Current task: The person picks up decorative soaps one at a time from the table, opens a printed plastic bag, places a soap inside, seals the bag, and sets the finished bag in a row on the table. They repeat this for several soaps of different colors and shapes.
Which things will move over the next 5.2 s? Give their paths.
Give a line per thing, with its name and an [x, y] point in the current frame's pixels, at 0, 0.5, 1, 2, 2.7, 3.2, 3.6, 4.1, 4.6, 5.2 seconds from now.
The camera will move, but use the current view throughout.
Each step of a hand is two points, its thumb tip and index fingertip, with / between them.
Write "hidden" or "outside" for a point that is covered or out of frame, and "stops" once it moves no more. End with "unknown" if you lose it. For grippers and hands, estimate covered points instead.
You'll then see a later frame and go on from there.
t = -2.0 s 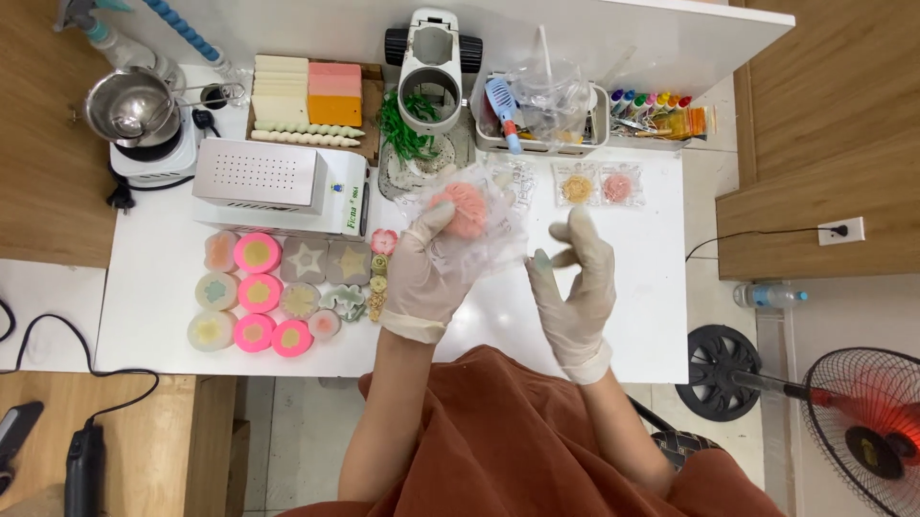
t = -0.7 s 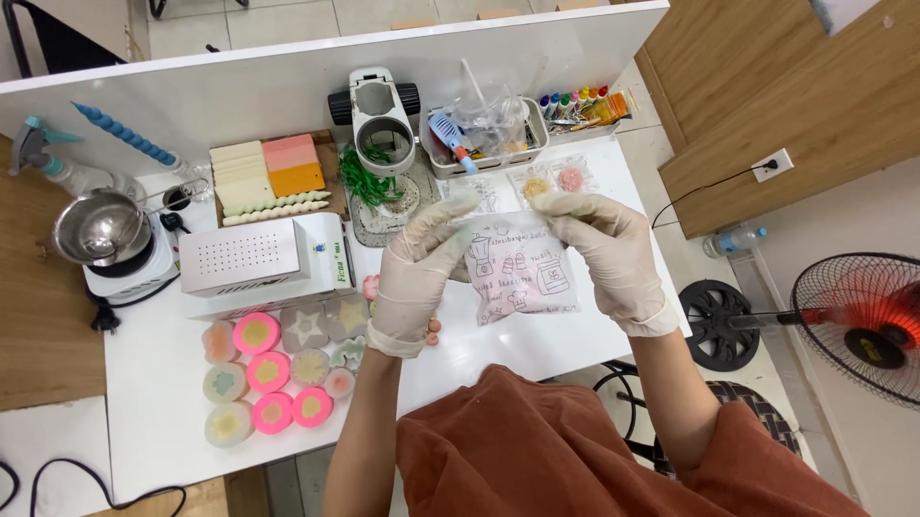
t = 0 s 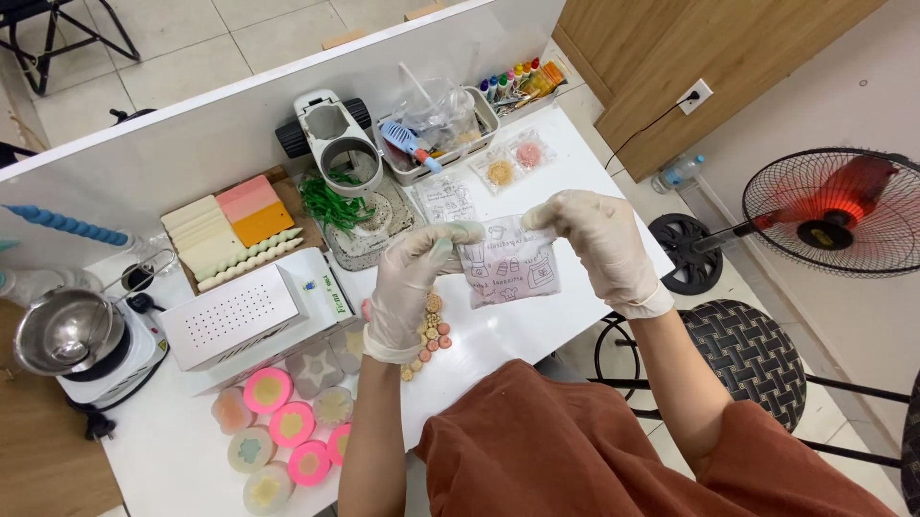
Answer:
printed bag containing salmon-pink soap: [509, 263] [529, 240] [611, 190] [647, 151] [634, 147] [650, 127] [637, 141] [626, 152] [633, 162] [650, 161]
left hand: [451, 243]/[469, 235] [486, 239]/[482, 229] [515, 239]/[514, 227] [574, 210]/[573, 213] [571, 200]/[560, 199] [583, 175]/[562, 155] [568, 191]/[555, 184] [555, 209]/[552, 203] [563, 204]/[563, 199] [590, 195]/[585, 199]
right hand: [560, 206]/[542, 220] [546, 230]/[546, 183] [563, 267]/[561, 242] [624, 176]/[615, 179] [616, 182]/[607, 182] [616, 180]/[605, 176] [612, 176]/[598, 173] [604, 168]/[596, 166] [616, 156]/[591, 164] [624, 195]/[592, 178]

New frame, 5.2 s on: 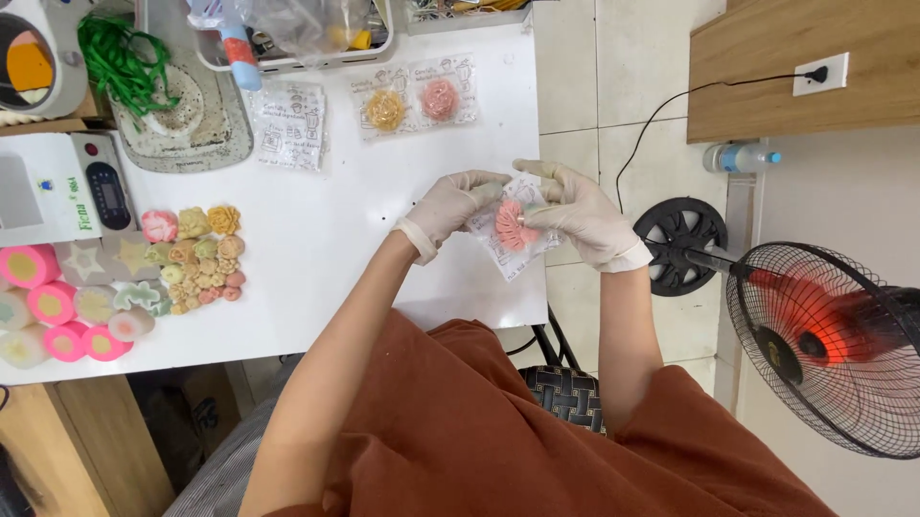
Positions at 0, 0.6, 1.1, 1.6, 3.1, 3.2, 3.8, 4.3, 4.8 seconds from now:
printed bag containing salmon-pink soap: [513, 225] [520, 90] [519, 87] [518, 85] [510, 71] stops
printed plastic bag: [289, 125] [289, 125] [289, 125] [289, 125] [305, 83] [316, 85] [195, 206] [186, 290] [178, 316]
left hand: [499, 189]/[508, 184] [427, 178]/[443, 193] [418, 193]/[433, 206] [413, 201]/[432, 211] [208, 340]/[234, 320] [194, 339]/[219, 319] [161, 305]/[181, 251] [203, 293]/[214, 242] [143, 299]/[145, 243]
right hand: [525, 219]/[520, 165] [528, 79]/[555, 57] [523, 76]/[556, 44] [524, 76]/[567, 39] [297, 121]/[309, 113] [313, 122]/[318, 112] [235, 246]/[240, 229] [174, 313]/[130, 269] [177, 292]/[175, 271]

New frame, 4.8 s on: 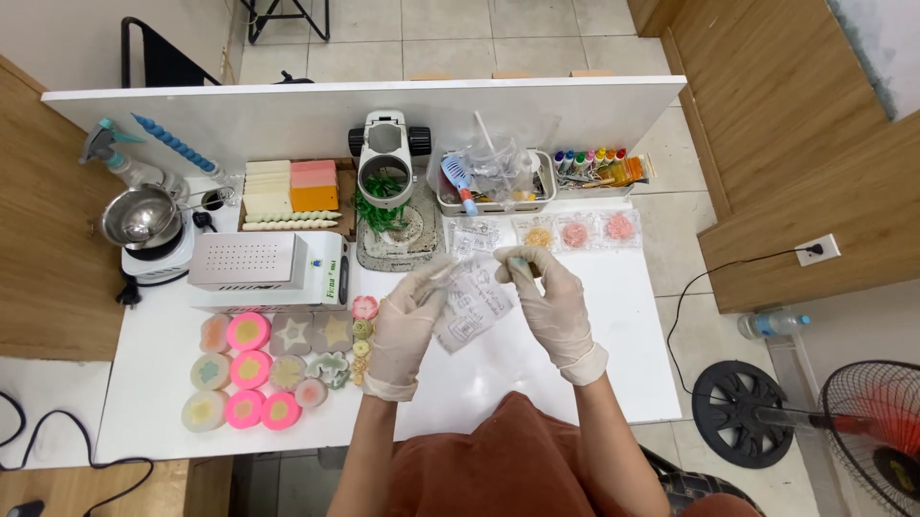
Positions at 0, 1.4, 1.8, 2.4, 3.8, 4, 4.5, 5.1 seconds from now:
printed plastic bag: [473, 300] [370, 258] [354, 277] [353, 299] [286, 411] [284, 412] [262, 359] [332, 309]
pink and white flower soap: [365, 307] [365, 307] [365, 307] [365, 307] [348, 292] [350, 293] [338, 297] [370, 345]
left hand: [446, 292]/[446, 263] [376, 269]/[348, 235] [370, 282]/[314, 241] [365, 303]/[316, 266] [239, 407]/[265, 380] [241, 411]/[265, 384] [209, 373]/[234, 340] [286, 302]/[288, 258]
right hand: [507, 266]/[502, 258] [373, 318]/[366, 301] [379, 304]/[377, 281] [375, 301]/[380, 293] [361, 297]/[364, 285] [359, 297]/[364, 280] [354, 288]/[355, 285] [395, 338]/[387, 333]

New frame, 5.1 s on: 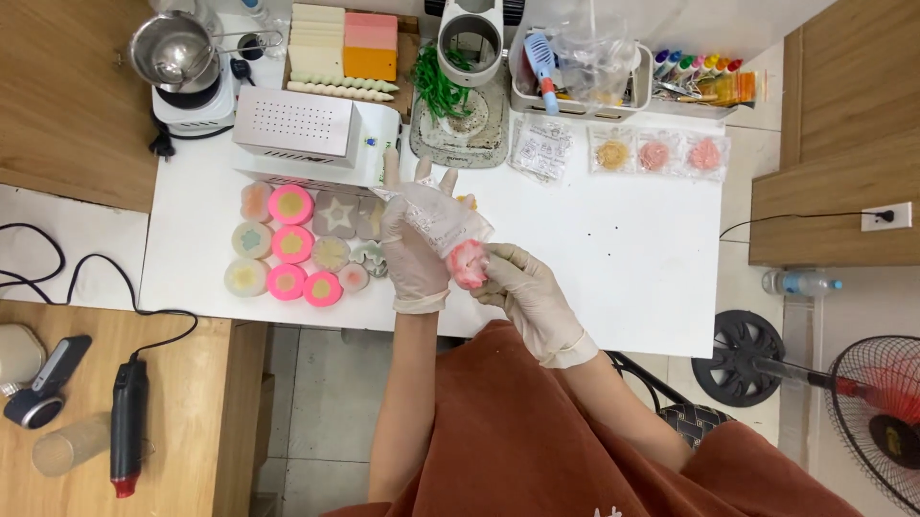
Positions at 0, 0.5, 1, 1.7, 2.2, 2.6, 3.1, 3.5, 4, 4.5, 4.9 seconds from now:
printed plastic bag: [436, 217] [459, 215] [502, 229] [547, 236] [539, 210] [562, 222] [601, 242] [568, 266] [559, 273] [553, 277] [550, 277]
pink and white flower soap: [467, 263] [492, 256] [515, 252] [560, 236] [552, 209] [575, 216] [605, 255] [572, 282] [565, 280] [560, 278] [557, 276]
left hand: [398, 199]/[390, 152] [425, 208]/[429, 151] [459, 209]/[479, 163] [537, 224]/[546, 176] [532, 180]/[546, 138] [550, 182]/[579, 145] [560, 221]/[566, 174] [546, 237]/[541, 230] [527, 240]/[522, 211] [518, 236]/[528, 229] [513, 249]/[531, 229]
right hand: [492, 260]/[479, 254] [513, 265]/[502, 249] [523, 274]/[543, 252] [563, 257]/[621, 234] [604, 261]/[617, 253] [609, 256]/[633, 222] [621, 252]/[612, 216] [601, 247]/[584, 244] [593, 246]/[590, 217] [599, 248]/[597, 243] [602, 262]/[592, 248]

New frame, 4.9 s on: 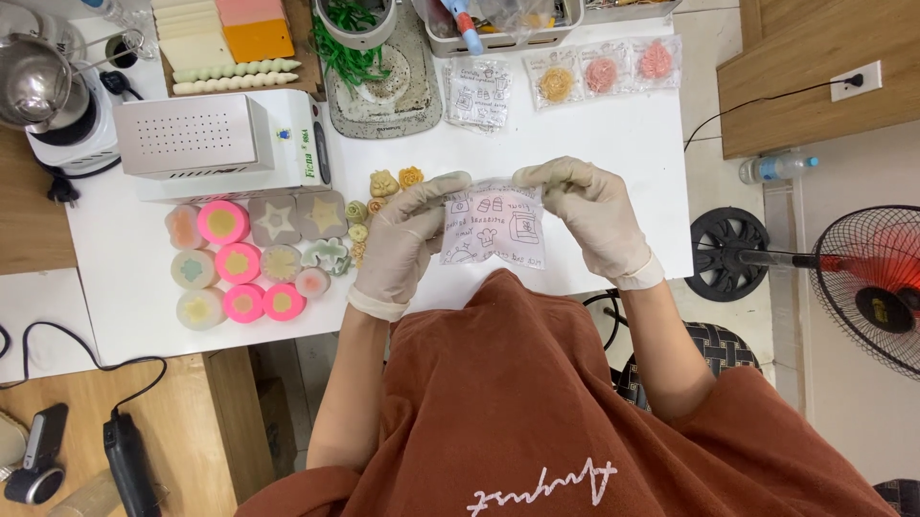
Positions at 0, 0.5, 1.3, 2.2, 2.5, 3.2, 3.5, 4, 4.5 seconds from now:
printed plastic bag: [492, 228] [492, 186] [521, 249] [528, 218] [534, 188] [544, 182] stops
pink and white flower soap: [493, 230] [495, 177] [512, 246] [525, 226] [533, 197] [546, 188] stops
left hand: [444, 208]/[459, 181] [460, 211]/[464, 212] [498, 244]/[503, 233] [514, 234]/[503, 201] [530, 230]/[524, 197] [537, 186]/[531, 165] [521, 173]/[530, 173] [519, 177]/[525, 174] [522, 175]/[491, 139]
right hand: [544, 198]/[528, 186] [538, 199]/[542, 203] [550, 222]/[540, 210] [576, 204]/[563, 198] [565, 196]/[561, 177] [571, 151]/[558, 133] [568, 142]/[557, 137] [571, 150]/[565, 121] [574, 153]/[570, 123]

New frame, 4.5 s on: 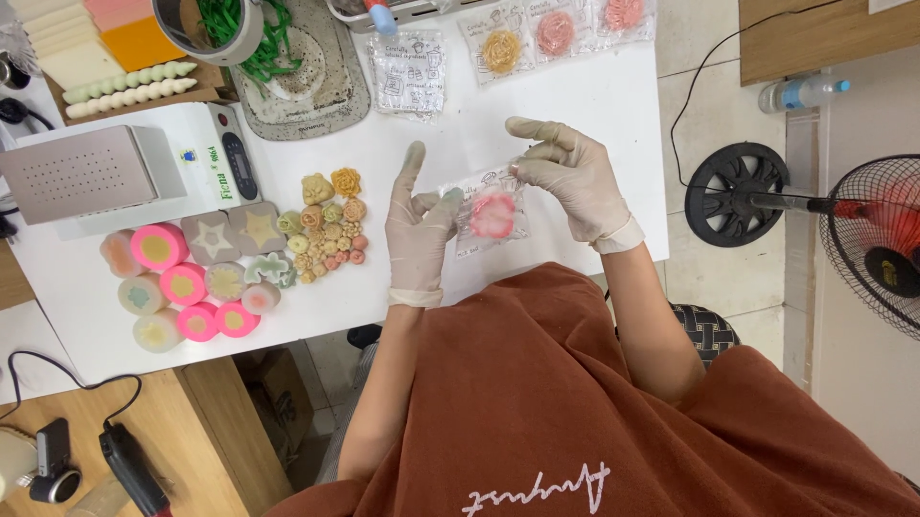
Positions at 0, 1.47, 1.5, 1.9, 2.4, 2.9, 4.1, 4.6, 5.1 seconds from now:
printed plastic bag: [489, 211] [520, 223] [520, 224] [524, 208] [526, 160] [546, 164] [523, 136] [509, 120] [512, 115]
pink and white flower soap: [493, 215] [529, 221] [530, 223] [529, 208] [532, 156] [545, 159] [527, 132] [516, 118] [517, 113]
left hand: [458, 199]/[423, 152] [477, 182]/[491, 184] [481, 182]/[494, 185] [488, 187]/[503, 193] [484, 162]/[498, 156] [504, 164]/[520, 161] [498, 117]/[499, 119] [495, 114]/[473, 112] [505, 128]/[469, 121]
right hand: [517, 171]/[514, 129] [520, 181]/[520, 185] [520, 182]/[521, 187] [546, 141]/[530, 153] [557, 157]/[558, 153] [575, 158]/[582, 152] [539, 140]/[540, 132] [525, 122]/[538, 118] [539, 109]/[549, 103]

